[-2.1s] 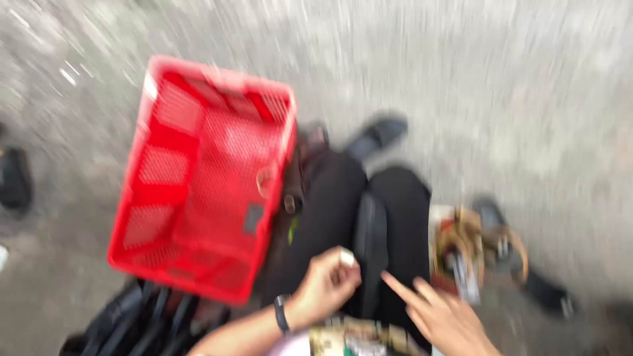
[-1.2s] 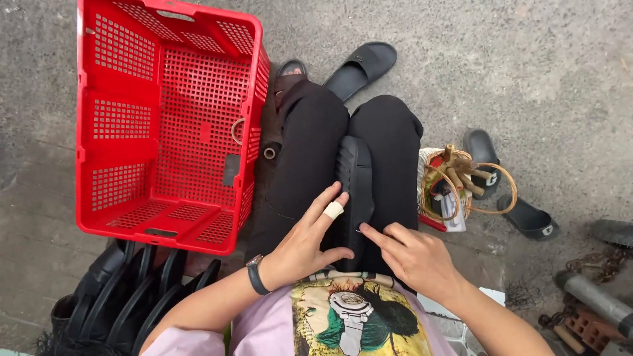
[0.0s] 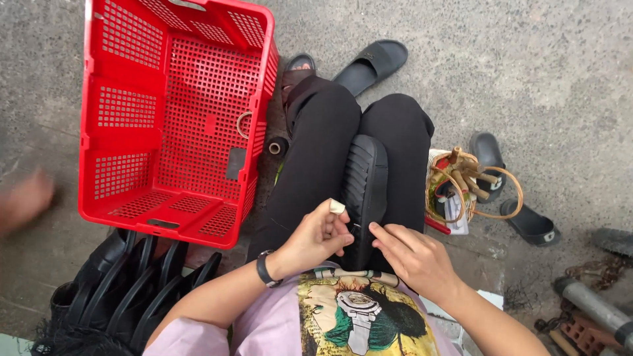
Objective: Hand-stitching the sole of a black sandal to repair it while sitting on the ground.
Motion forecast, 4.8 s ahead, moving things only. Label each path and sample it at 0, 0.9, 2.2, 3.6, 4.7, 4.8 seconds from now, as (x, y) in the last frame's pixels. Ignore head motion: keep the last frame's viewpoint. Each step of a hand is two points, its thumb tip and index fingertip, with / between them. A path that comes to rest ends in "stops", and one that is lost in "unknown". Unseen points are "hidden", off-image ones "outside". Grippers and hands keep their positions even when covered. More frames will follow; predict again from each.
wooden-handled stitching awl: (381, 235) (440, 228) (395, 244) (378, 230) (467, 227) (439, 228)
black stitching thread: hidden (299, 219) hidden hidden (402, 237) (400, 236)
left hand: (354, 238)/(346, 223) (371, 251)/(362, 233) (348, 149)/(371, 157) (346, 239)/(354, 240) (378, 236)/(380, 229) (379, 231)/(376, 233)
right hand: (376, 247)/(372, 226) (435, 249)/(421, 222) (377, 243)/(369, 235) (373, 238)/(375, 221) (466, 234)/(469, 214) (440, 243)/(439, 227)

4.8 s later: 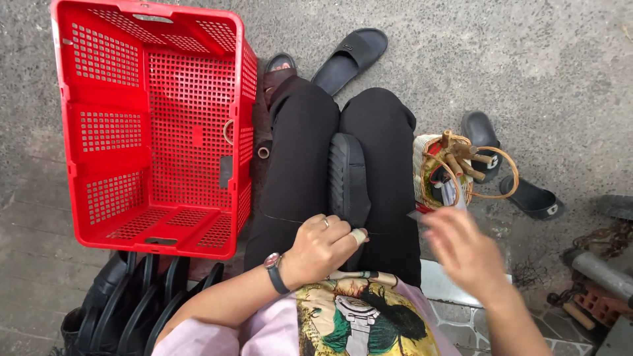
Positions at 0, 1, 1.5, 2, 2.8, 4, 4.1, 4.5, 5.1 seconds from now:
wooden-handled stitching awl: (425, 221) (399, 251) (378, 230) (379, 228) (382, 231) (379, 230) (373, 227) (364, 226) (422, 225)
black stitching thread: (386, 233) hidden hidden hidden hidden hidden hidden hidden (374, 224)
left hand: (362, 232)/(359, 234) (332, 210)/(355, 220) (297, 139)/(299, 164) (346, 238)/(338, 182) (347, 240)/(337, 182) (344, 243)/(336, 188) (342, 240)/(333, 187) (326, 242)/(332, 242) (353, 232)/(354, 210)
right hand: (428, 236)/(426, 219) (381, 253)/(368, 246) (376, 236)/(359, 214) (385, 232)/(359, 217) (393, 231)/(360, 217) (380, 234)/(353, 220) (375, 227)/(347, 218) (363, 232)/(352, 213) (417, 236)/(384, 220)

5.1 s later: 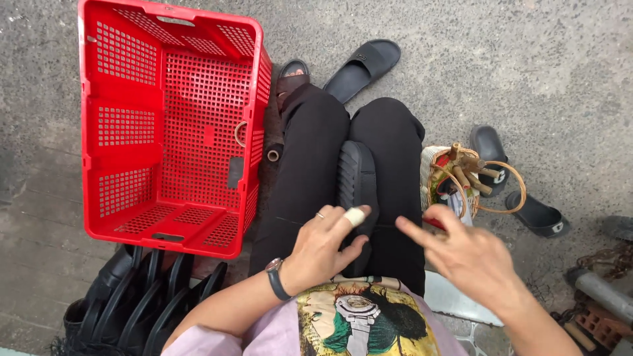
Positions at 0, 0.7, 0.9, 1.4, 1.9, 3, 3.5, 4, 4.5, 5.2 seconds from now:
wooden-handled stitching awl: (431, 230) (452, 213) (402, 252) (390, 233) (387, 225) (430, 228) (392, 230) (445, 228) (412, 250) (394, 223)
black stitching thread: (384, 226) (403, 219) (373, 235) hidden hidden (380, 222) (388, 214) (389, 217) (344, 201) (279, 177)
left hand: (362, 234)/(365, 212) (359, 248)/(340, 218) (343, 237)/(352, 242) (318, 131)/(329, 165) (352, 235)/(350, 174) (362, 237)/(356, 197) (370, 226)/(363, 234) (348, 237)/(320, 227) (349, 191)/(378, 190) (356, 236)/(347, 171)
right hand: (425, 241)/(393, 224) (461, 225)/(440, 203) (388, 251)/(382, 240) (379, 239)/(375, 214) (398, 228)/(367, 213) (427, 238)/(401, 217) (391, 235)/(390, 226) (447, 237)/(430, 210) (391, 248)/(380, 235) (391, 229)/(370, 210)

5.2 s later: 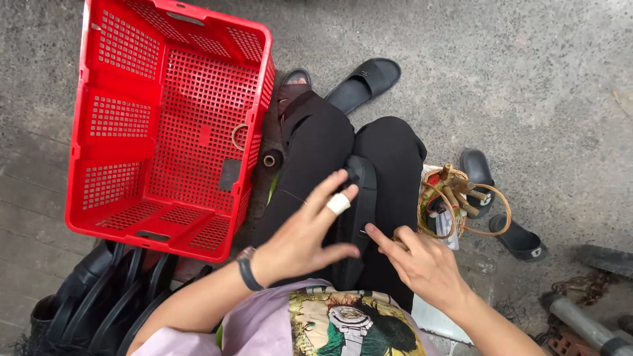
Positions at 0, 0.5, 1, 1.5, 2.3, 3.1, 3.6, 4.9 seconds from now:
wooden-handled stitching awl: (392, 241) (388, 241) (374, 235) (397, 245) (508, 241) (403, 249) (392, 234) (424, 245)
black stitching thread: (289, 195) (289, 195) (289, 195) (289, 195) (289, 195) (289, 195) (289, 195) (377, 228)
left hand: (357, 252)/(355, 188) (359, 251)/(357, 190) (348, 258)/(330, 258) (361, 239)/(351, 227) (358, 268)/(360, 239) (332, 113)/(348, 142) (350, 247)/(355, 186) (368, 241)/(381, 215)
right hand: (388, 247)/(370, 227) (396, 245)/(369, 227) (369, 246)/(373, 227) (395, 251)/(372, 228) (533, 226)/(526, 206) (386, 247)/(376, 235) (398, 235)/(369, 222) (428, 260)/(397, 232)

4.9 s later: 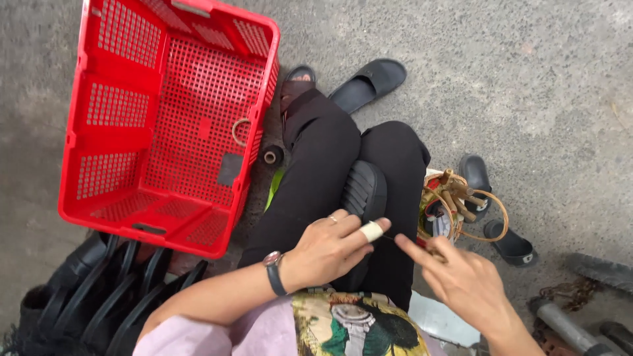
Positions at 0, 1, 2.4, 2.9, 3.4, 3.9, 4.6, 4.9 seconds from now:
wooden-handled stitching awl: (425, 251) (408, 260) (381, 230) (385, 230) (402, 245) (407, 247) (410, 252) (402, 244)
black stitching thread: (387, 237) hidden hidden hidden (305, 216) (326, 202) (358, 181) hidden
left hand: (371, 246)/(387, 221) (350, 215)/(372, 216) (360, 241)/(352, 199) (353, 235)/(347, 217) (375, 246)/(370, 247) (352, 239)/(328, 236) (354, 182)/(382, 192) (357, 115)/(384, 139)
right hand: (429, 266)/(400, 237) (392, 259)/(385, 248) (374, 236)/(373, 220) (382, 236)/(376, 222) (399, 248)/(395, 238) (391, 261)/(397, 219) (391, 245)/(387, 227) (387, 234)/(374, 226)

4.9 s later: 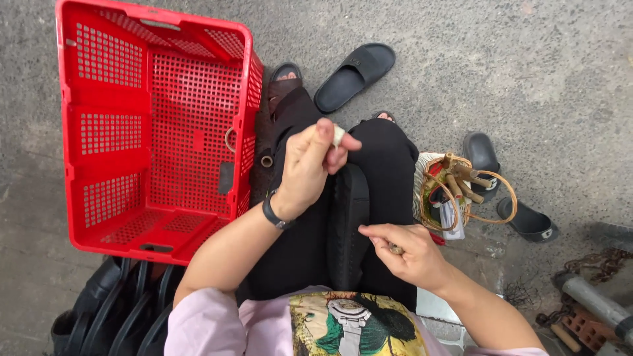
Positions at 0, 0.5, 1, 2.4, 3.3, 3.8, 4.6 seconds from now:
wooden-handled stitching awl: (393, 247) (388, 234) (373, 229) (390, 247) (386, 238) (394, 247) (384, 229)
black stitching thread: hidden hidden hidden (366, 237) (293, 225) (343, 232) (305, 169)
left hand: (324, 123)/(357, 143) (342, 239)/(341, 189) (351, 242)/(336, 203) (359, 256)/(356, 246) (375, 256)/(357, 256) (336, 242)/(321, 238) (270, 119)/(267, 130)
right hand: (377, 237)/(362, 232) (391, 233)/(364, 220) (364, 236)/(366, 221) (402, 256)/(386, 239) (387, 242)/(385, 231) (375, 263)/(382, 218) (382, 233)/(365, 215)

